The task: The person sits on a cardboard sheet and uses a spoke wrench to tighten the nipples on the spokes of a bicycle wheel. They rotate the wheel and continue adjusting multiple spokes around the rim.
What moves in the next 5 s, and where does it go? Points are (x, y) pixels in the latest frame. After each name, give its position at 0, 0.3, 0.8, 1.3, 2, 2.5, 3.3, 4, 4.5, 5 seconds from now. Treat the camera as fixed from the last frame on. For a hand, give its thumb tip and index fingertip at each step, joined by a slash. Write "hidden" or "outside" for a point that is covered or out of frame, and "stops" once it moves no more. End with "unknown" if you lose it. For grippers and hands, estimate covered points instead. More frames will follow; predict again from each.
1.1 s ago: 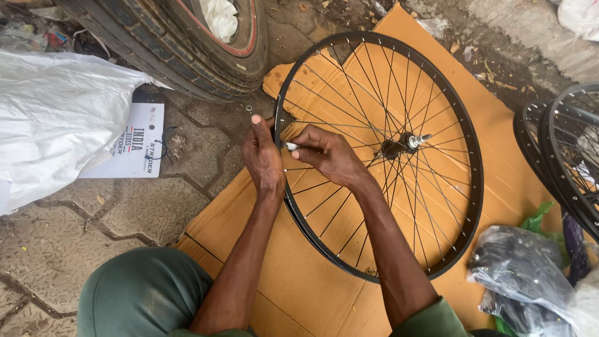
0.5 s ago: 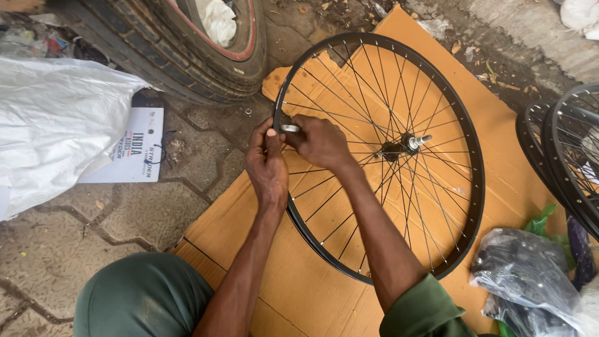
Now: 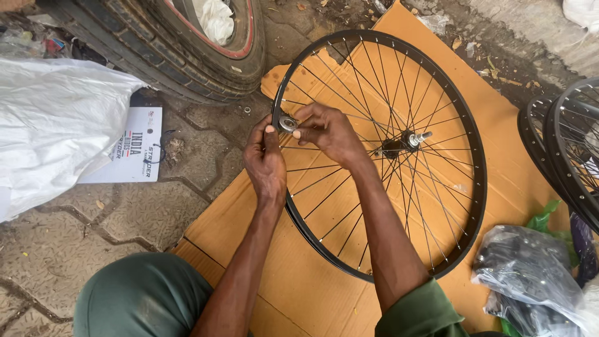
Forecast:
right hand: (297, 136)/(297, 121) (290, 139)/(295, 133) (287, 129)/(297, 127) (289, 135)/(295, 134) (283, 137)/(290, 120) (281, 130)/(287, 122) (281, 138)/(285, 119) (290, 139)/(298, 131) (290, 135)/(296, 129) (290, 134)/(302, 132)

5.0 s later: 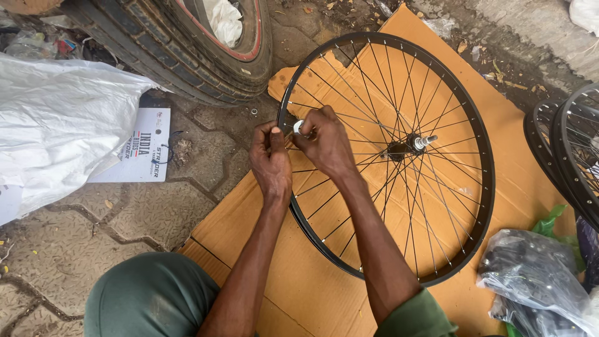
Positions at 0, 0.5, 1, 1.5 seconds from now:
round metal spoke wrench: (299, 127) (292, 124) (292, 145) (291, 149)
left hand: (276, 130)/(281, 129) (266, 126)/(275, 152) stops
right hand: (296, 136)/(308, 134) (288, 135)/(297, 128) (291, 160)/(293, 130) (296, 156)/(307, 139)

